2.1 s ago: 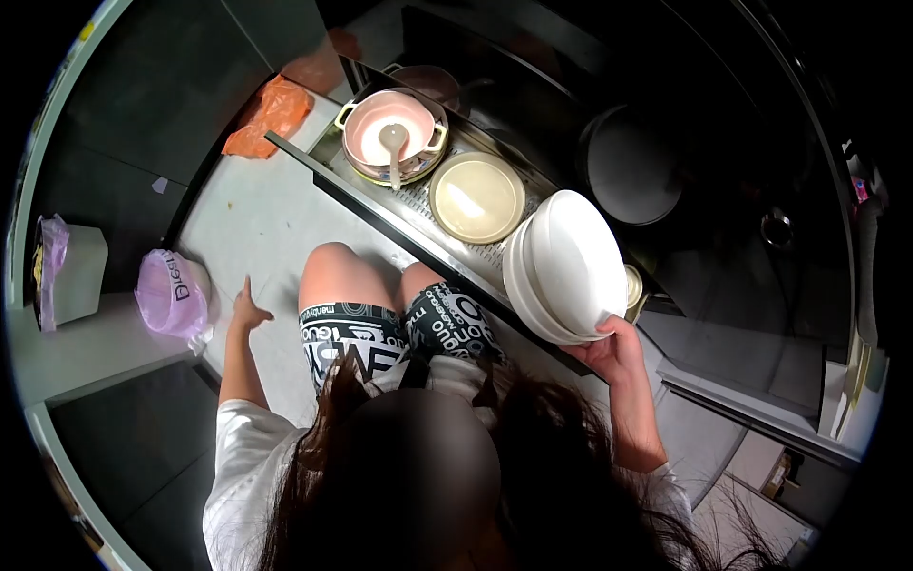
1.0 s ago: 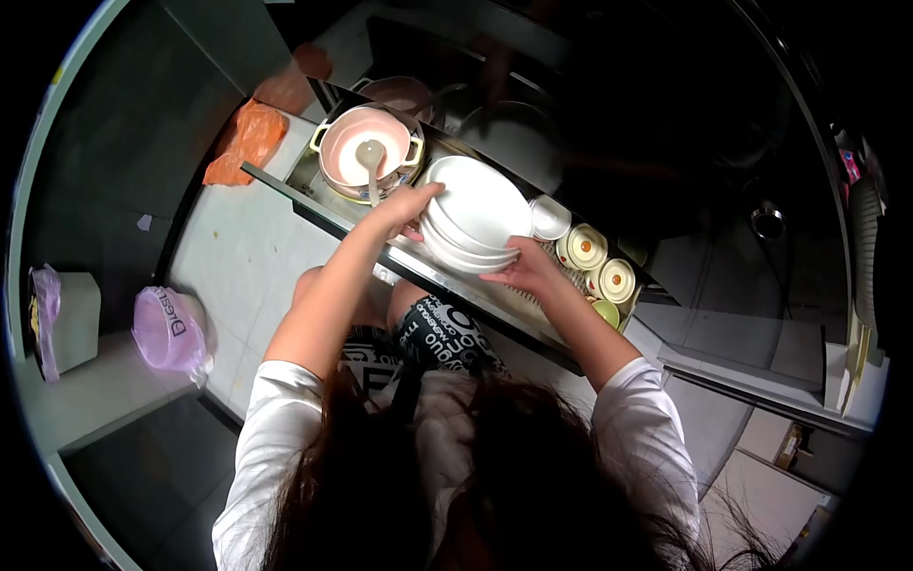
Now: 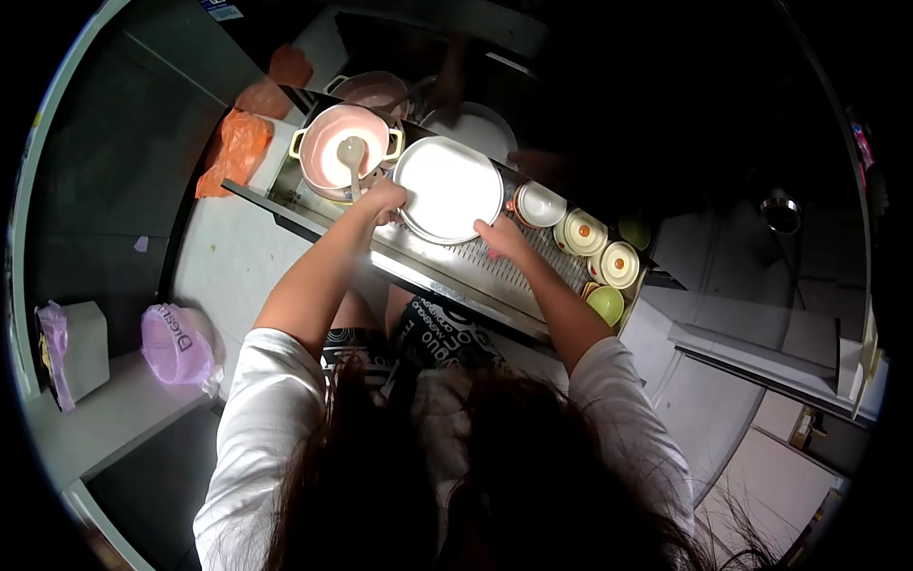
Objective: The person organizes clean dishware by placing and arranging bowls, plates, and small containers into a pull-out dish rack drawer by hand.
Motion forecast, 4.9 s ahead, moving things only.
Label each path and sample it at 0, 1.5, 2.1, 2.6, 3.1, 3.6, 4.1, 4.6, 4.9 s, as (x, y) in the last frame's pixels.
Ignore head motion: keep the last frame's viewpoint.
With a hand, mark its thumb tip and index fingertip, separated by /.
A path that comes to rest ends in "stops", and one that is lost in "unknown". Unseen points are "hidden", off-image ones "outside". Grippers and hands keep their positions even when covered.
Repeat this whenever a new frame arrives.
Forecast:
left hand: (405, 202)/(408, 195) (408, 200)/(406, 197) (397, 199)/(399, 200) (399, 196)/(399, 202) (391, 185)/(385, 178) (392, 191)/(389, 198) (392, 195)/(390, 197) (385, 214)/(378, 219) (381, 214)/(377, 216)
right hand: (478, 224)/(482, 229) (493, 204)/(504, 202) (494, 206)/(499, 202) (492, 208)/(493, 203) (491, 208)/(511, 188) (497, 203)/(506, 190) (475, 222)/(472, 226) (478, 224)/(481, 231) (597, 317)/(589, 324)

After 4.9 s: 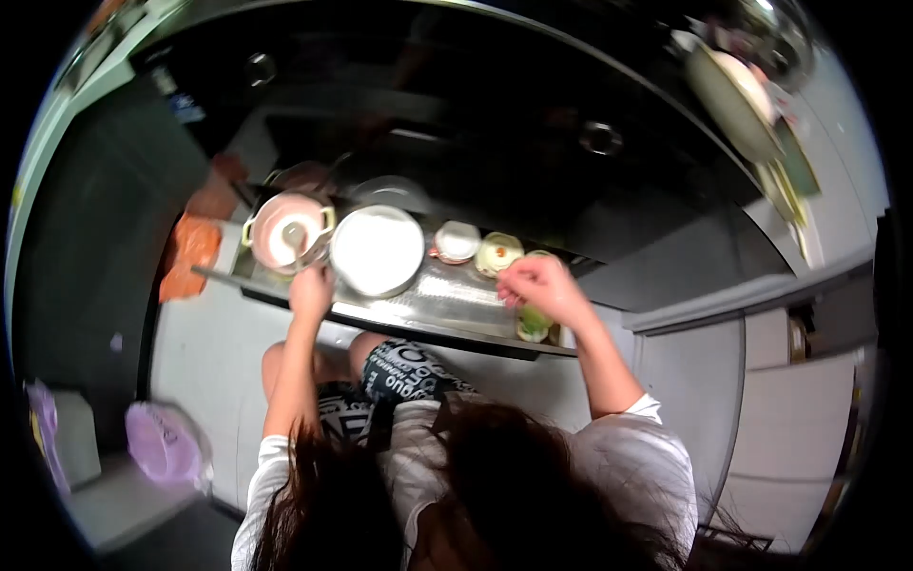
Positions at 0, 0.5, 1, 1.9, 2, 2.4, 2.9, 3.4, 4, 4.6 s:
stack of yellow dishes with green bowl: (789, 174) (789, 174) (789, 174) (791, 175) (792, 178) (814, 228) (734, 300) (532, 302) (476, 284) (460, 293)
right hand: (504, 277)/(503, 288) (794, 145)/(767, 157) (786, 138)/(760, 151) (799, 212)/(792, 214) (800, 216)/(793, 218) (820, 276)/(811, 278) (749, 352)/(740, 353) (575, 326)/(566, 293) (512, 285)/(505, 258) (490, 293)/(481, 273)

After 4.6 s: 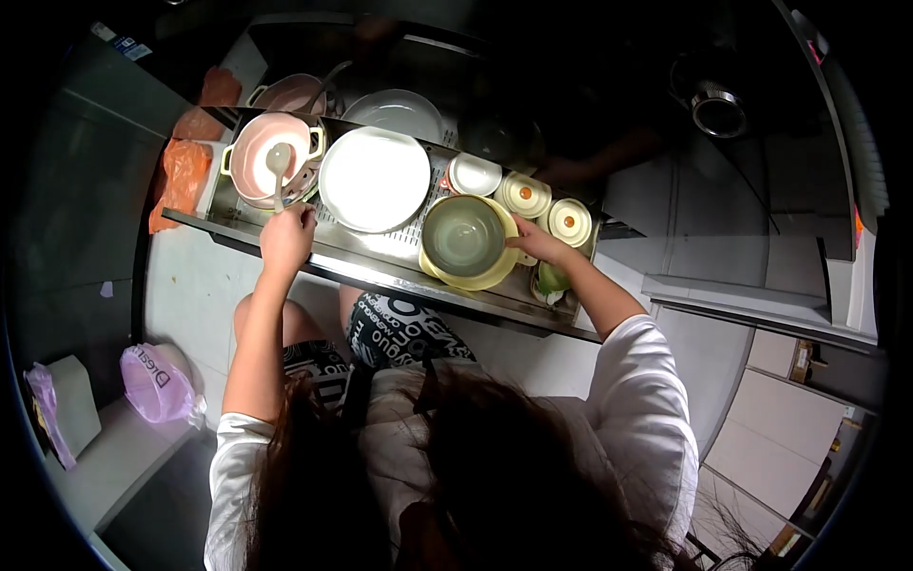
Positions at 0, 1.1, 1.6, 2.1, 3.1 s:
left hand: (310, 214)/(310, 212) (309, 214)/(309, 212) (312, 213)/(311, 212) (336, 208)/(334, 208) (361, 220)/(361, 220)
right hand: (505, 245)/(498, 217) (495, 250)/(488, 229) (504, 233)/(506, 233) (502, 247)/(501, 250) (493, 233)/(504, 238)

